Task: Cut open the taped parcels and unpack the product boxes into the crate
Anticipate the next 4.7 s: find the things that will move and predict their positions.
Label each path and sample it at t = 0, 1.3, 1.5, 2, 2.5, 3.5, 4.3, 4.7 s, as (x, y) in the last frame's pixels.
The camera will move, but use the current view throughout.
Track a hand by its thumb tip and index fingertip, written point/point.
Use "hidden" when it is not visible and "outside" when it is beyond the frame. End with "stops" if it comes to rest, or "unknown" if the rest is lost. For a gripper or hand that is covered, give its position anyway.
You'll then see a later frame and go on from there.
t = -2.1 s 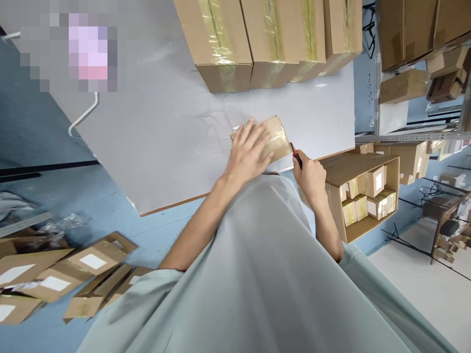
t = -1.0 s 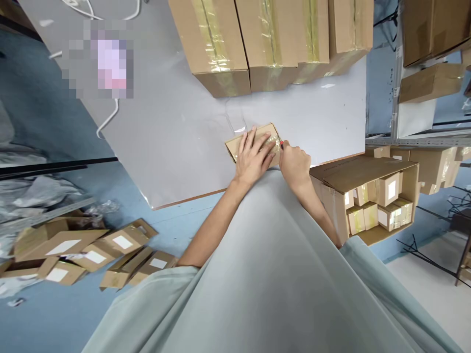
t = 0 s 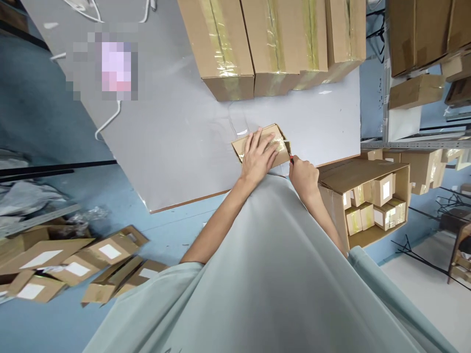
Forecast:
small cardboard parcel: (265, 146) (252, 150) (254, 151) (255, 153) (262, 151) (248, 150) (257, 155) (254, 157)
red and black utility knife: (292, 160) (266, 159) (261, 155) (293, 136) (306, 144) (306, 154) stops
left hand: (279, 153)/(281, 145) (241, 150)/(242, 142) (240, 150)/(242, 142) (238, 150)/(239, 136) (241, 161)/(236, 150) (267, 156)/(260, 148) (242, 173)/(243, 157) (243, 171)/(249, 168)
right hand: (292, 164)/(293, 163) (248, 162)/(251, 164) (237, 160)/(243, 163) (287, 141)/(287, 135) (305, 150)/(307, 143) (271, 144)/(264, 140) (276, 151)/(283, 152) (277, 149)/(285, 153)

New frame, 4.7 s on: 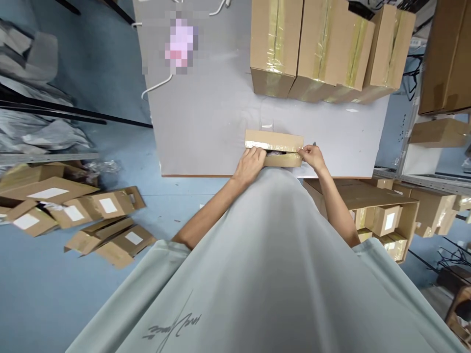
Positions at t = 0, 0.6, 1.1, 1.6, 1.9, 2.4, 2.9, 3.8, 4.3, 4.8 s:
crumpled paper wad: hidden (274, 149) (274, 149) (274, 149) (274, 149) (273, 150) (263, 146) (205, 143) stops
left hand: (259, 160)/(265, 159) (269, 166)/(267, 168) (267, 174)/(272, 158) (248, 167)/(244, 149) (253, 163)/(249, 146) (266, 148)/(270, 136) (256, 157)/(260, 143) (217, 153)/(216, 137) (262, 147)/(268, 140) (264, 145)/(271, 135)
right hand: (296, 149)/(302, 154) (296, 136)/(299, 131) (294, 153)/(291, 139) (291, 167)/(307, 147) (295, 164)/(300, 149) (283, 148)/(278, 146) (272, 147)/(267, 147) (260, 146)/(257, 143) (287, 145)/(285, 141) (283, 148)/(279, 145)

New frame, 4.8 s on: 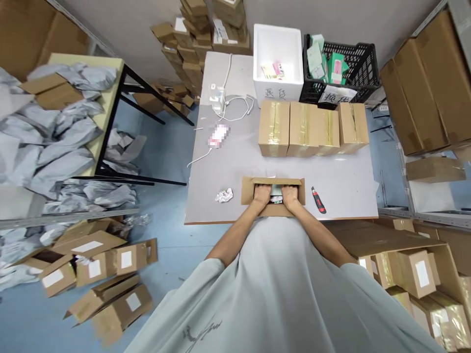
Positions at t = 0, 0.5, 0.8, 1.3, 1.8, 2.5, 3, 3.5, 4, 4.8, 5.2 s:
green and pink product box: (276, 191) (277, 180) (270, 162) (263, 158) (264, 172) (277, 165) (289, 168) (288, 166) (294, 163) (291, 165) (290, 168)
left hand: (269, 192)/(275, 184) (269, 195)/(268, 178) (265, 176)/(269, 166) (251, 176)/(248, 162) (241, 206)/(244, 196) (247, 199)/(247, 177) (278, 194)/(285, 189) (293, 198)/(286, 184) (303, 197)/(289, 179) (294, 201)/(287, 183) (282, 198)/(291, 191)
right hand: (284, 193)/(281, 191) (288, 181)/(293, 159) (276, 170)/(283, 150) (263, 186)/(272, 170) (272, 179)/(274, 170) (284, 140)/(292, 124) (322, 144)/(306, 130) (327, 146)/(315, 134) (329, 147)/(321, 136) (328, 154)/(321, 140) (333, 158)/(322, 143)

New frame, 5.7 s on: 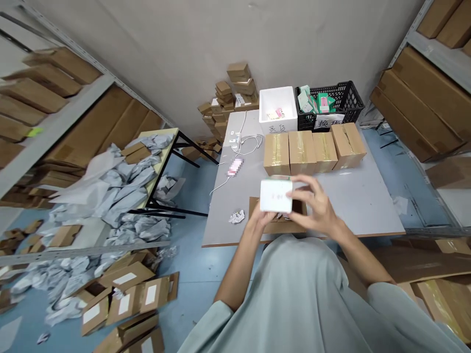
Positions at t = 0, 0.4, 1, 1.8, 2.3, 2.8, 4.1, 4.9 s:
green and pink product box: (277, 196) (282, 208) (298, 186) (306, 182) (304, 185) (303, 190) (313, 153) (325, 93)
right hand: (287, 207)/(285, 195) (286, 236)/(284, 236) (312, 172)/(310, 179) (310, 190)/(303, 195) (317, 170)/(314, 161) (325, 176)/(320, 163) (323, 154)/(322, 151) (317, 170)/(314, 175)

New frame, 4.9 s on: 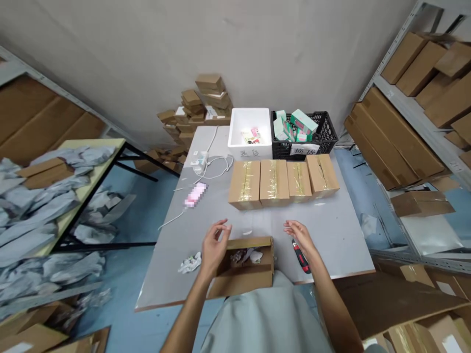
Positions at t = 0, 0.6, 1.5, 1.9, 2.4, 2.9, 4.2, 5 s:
small cardboard parcel: (243, 266) (247, 266) (246, 274) (247, 273) (250, 267) (250, 268) hidden outside
crumpled paper wad: (190, 263) (195, 269) (225, 260) (227, 260) (256, 266) (256, 260) hidden hidden
left hand: (234, 225)/(231, 231) (190, 277)/(190, 275) (223, 278)/(220, 251) (212, 274)/(218, 259) (239, 281)/(252, 262) (216, 273)/(205, 260) unknown
right hand: (290, 221)/(287, 221) (276, 257)/(278, 252) (263, 274)/(274, 268) (265, 274)/(276, 264) (270, 267)/(278, 256) (269, 276)/(272, 258) unknown

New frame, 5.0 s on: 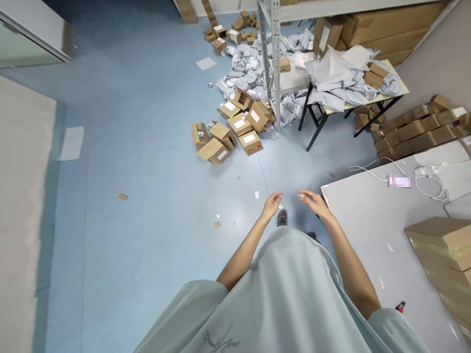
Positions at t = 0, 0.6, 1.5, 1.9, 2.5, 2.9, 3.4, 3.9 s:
left hand: (283, 194)/(285, 193) (324, 236)/(321, 233) (371, 243)/(361, 236) (409, 251)/(403, 248) (456, 298)/(445, 288) outside/(457, 314) outside/(457, 330) (467, 320)/(452, 307)
right hand: (300, 194)/(297, 193) (346, 232)/(333, 228) (382, 247)/(374, 243) (415, 286)/(402, 280) outside outside outside unknown

